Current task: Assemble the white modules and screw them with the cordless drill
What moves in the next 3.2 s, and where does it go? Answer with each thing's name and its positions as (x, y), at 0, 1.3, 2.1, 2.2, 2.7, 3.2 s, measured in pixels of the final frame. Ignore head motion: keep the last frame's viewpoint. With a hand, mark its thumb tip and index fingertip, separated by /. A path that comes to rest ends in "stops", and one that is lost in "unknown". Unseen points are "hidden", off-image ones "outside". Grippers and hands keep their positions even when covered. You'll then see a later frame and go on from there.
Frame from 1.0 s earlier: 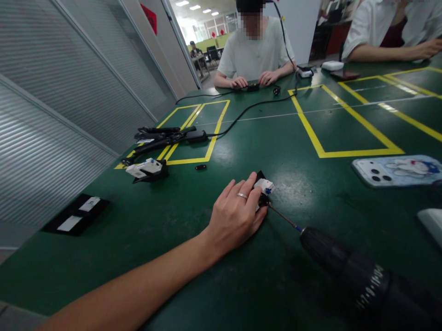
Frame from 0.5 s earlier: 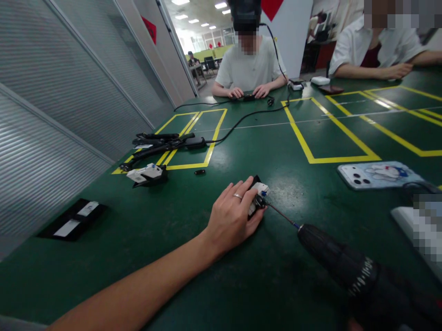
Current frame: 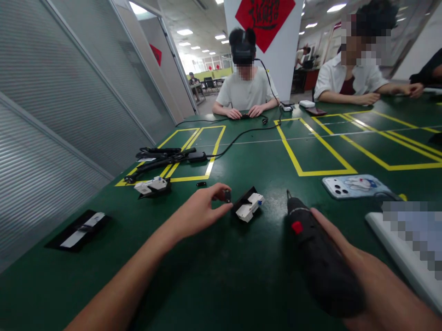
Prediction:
white module on black base: (249, 206) (249, 206) (246, 205) (246, 205) (241, 203) (237, 198)
small black plastic piece: (228, 196) (201, 202) (205, 193) stops
left hand: (232, 207)/(232, 193) (196, 207)/(208, 198) (205, 193)/(207, 187) (214, 192)/(214, 186) (234, 202)/(237, 192) (233, 199)/(235, 192)

